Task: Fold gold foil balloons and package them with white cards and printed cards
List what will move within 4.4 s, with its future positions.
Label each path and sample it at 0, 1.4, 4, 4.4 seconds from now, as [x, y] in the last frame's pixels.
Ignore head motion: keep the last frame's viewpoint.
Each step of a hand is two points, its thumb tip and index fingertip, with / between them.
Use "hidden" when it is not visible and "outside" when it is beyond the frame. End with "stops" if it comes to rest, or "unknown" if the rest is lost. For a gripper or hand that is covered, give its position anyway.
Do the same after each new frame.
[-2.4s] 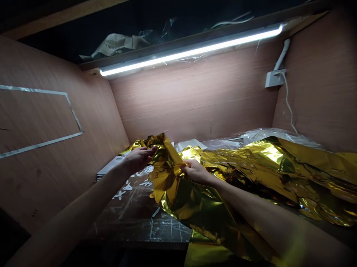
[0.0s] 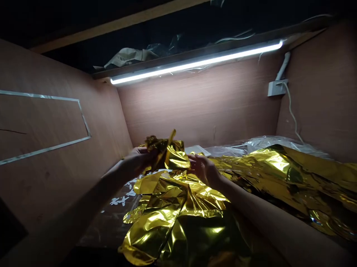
small gold foil balloon: [166, 154] [185, 178] [186, 181] [189, 181]
large gold foil balloon sheet: [178, 219] [189, 230] stops
left hand: [165, 157]/[162, 159] [185, 184]/[184, 180] [188, 195]/[186, 198] [188, 197]/[192, 190]
right hand: [192, 159]/[182, 160] [183, 169]/[187, 176] [187, 187]/[188, 178] [193, 180]/[188, 180]

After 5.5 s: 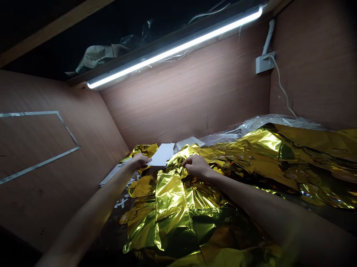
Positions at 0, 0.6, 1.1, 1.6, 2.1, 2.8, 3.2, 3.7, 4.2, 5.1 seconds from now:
small gold foil balloon: [180, 162] [180, 160] [179, 154] [174, 165] [175, 167] [175, 176] [174, 178] [173, 189] [175, 189] [179, 192]
white card with printed back: hidden hidden [165, 151] [177, 189] [181, 184] [181, 184] [181, 184] [181, 184] [181, 184] [189, 184]
right hand: [188, 167]/[182, 167] [188, 167]/[181, 167] [184, 155]/[178, 153] [179, 166]/[176, 162] [178, 170]/[174, 156] [174, 177]/[177, 176] [172, 179]/[178, 182] [176, 180]/[176, 176] [179, 182]/[175, 181] [188, 174]/[188, 171]

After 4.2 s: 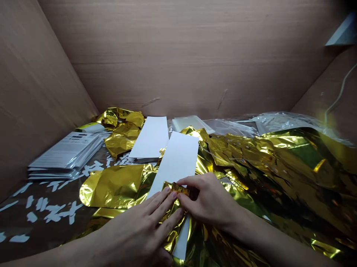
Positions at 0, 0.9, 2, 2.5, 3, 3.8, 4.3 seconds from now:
small gold foil balloon: [174, 208] [180, 214] [180, 213] [180, 225] hidden hidden hidden
white card with printed back: [174, 178] [185, 183] [184, 177] [183, 187] [164, 199] [175, 173] [174, 155]
left hand: [175, 255]/[193, 217] [182, 232]/[185, 199] outside/[186, 197] [183, 252]/[186, 199] outside/[180, 220] [167, 170]/[163, 167] [150, 156]/[152, 154]
right hand: [181, 194]/[174, 189] [194, 179]/[193, 173] [195, 177]/[192, 172] [198, 181]/[193, 186] [188, 217]/[189, 193] [188, 195]/[182, 175] [187, 177]/[196, 186]

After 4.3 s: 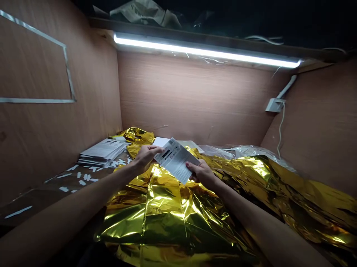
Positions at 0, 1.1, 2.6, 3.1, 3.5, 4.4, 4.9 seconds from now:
white card with printed back: [176, 160] [176, 166] [210, 145] [183, 159] [185, 161] [184, 168] [184, 167]
clear plastic sleeve: hidden hidden [180, 134] [170, 127] [171, 133] [169, 136] [167, 135]
left hand: [167, 151]/[166, 151] [164, 158]/[166, 157] [186, 129]/[184, 130] [167, 136]/[167, 135] [166, 145]/[166, 143] stops
right hand: [185, 163]/[189, 173] [187, 167]/[189, 172] [212, 149]/[209, 155] [192, 161]/[194, 164] [194, 163]/[193, 166] [193, 167]/[193, 170] [194, 167]/[193, 170]

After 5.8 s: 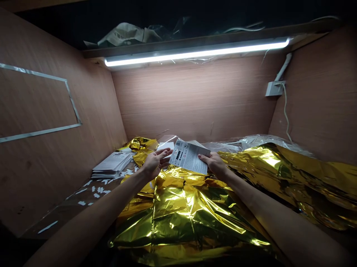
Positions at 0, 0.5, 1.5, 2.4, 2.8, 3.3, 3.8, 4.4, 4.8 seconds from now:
white card with printed back: [190, 157] [192, 155] [182, 155] [177, 157] [176, 156] [176, 156] [177, 157] [176, 162] [176, 161]
clear plastic sleeve: [168, 145] [169, 143] [172, 149] [173, 154] [173, 154] [174, 155] [175, 156] [175, 162] [175, 161]
left hand: [168, 152]/[170, 150] [168, 151]/[170, 149] [171, 153]/[168, 151] [183, 160]/[179, 160] [175, 154]/[172, 153] [177, 156]/[174, 155] [162, 145]/[164, 146] [164, 152]/[164, 154] [165, 150]/[165, 153]
right hand: [197, 156]/[201, 161] [200, 153]/[204, 159] [194, 158]/[197, 165] [188, 162]/[192, 171] [188, 163]/[188, 170] [188, 162]/[190, 169] [188, 161]/[193, 170] stops

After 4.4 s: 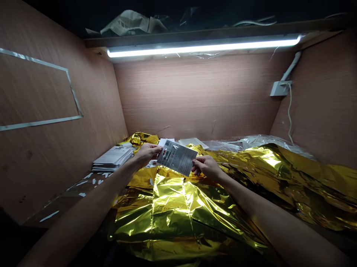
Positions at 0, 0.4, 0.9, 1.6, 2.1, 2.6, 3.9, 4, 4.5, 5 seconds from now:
white card with printed back: [177, 158] [177, 158] [178, 159] [179, 151] [174, 143] [197, 166] [193, 157] [192, 156] [192, 155] [194, 158]
clear plastic sleeve: [176, 158] [176, 158] [178, 159] [178, 151] [174, 143] [197, 165] [193, 156] [192, 155] [193, 156] [196, 158]
thin white straw: hidden hidden hidden hidden hidden hidden [228, 140] [228, 139] [221, 142] [226, 149]
left hand: [166, 148]/[165, 150] [166, 146]/[166, 149] [164, 151]/[164, 141] [179, 151]/[177, 147] [175, 144]/[174, 141] [194, 161]/[196, 163] [190, 154]/[192, 154] [190, 154]/[192, 153] stops
right hand: [190, 161]/[194, 169] [189, 161]/[194, 169] [190, 160]/[194, 169] [192, 157]/[192, 164] [200, 149]/[200, 155] [230, 134]/[226, 139] [231, 141]/[232, 139] [233, 135]/[232, 134] [234, 136]/[235, 133] [240, 146]/[243, 145]

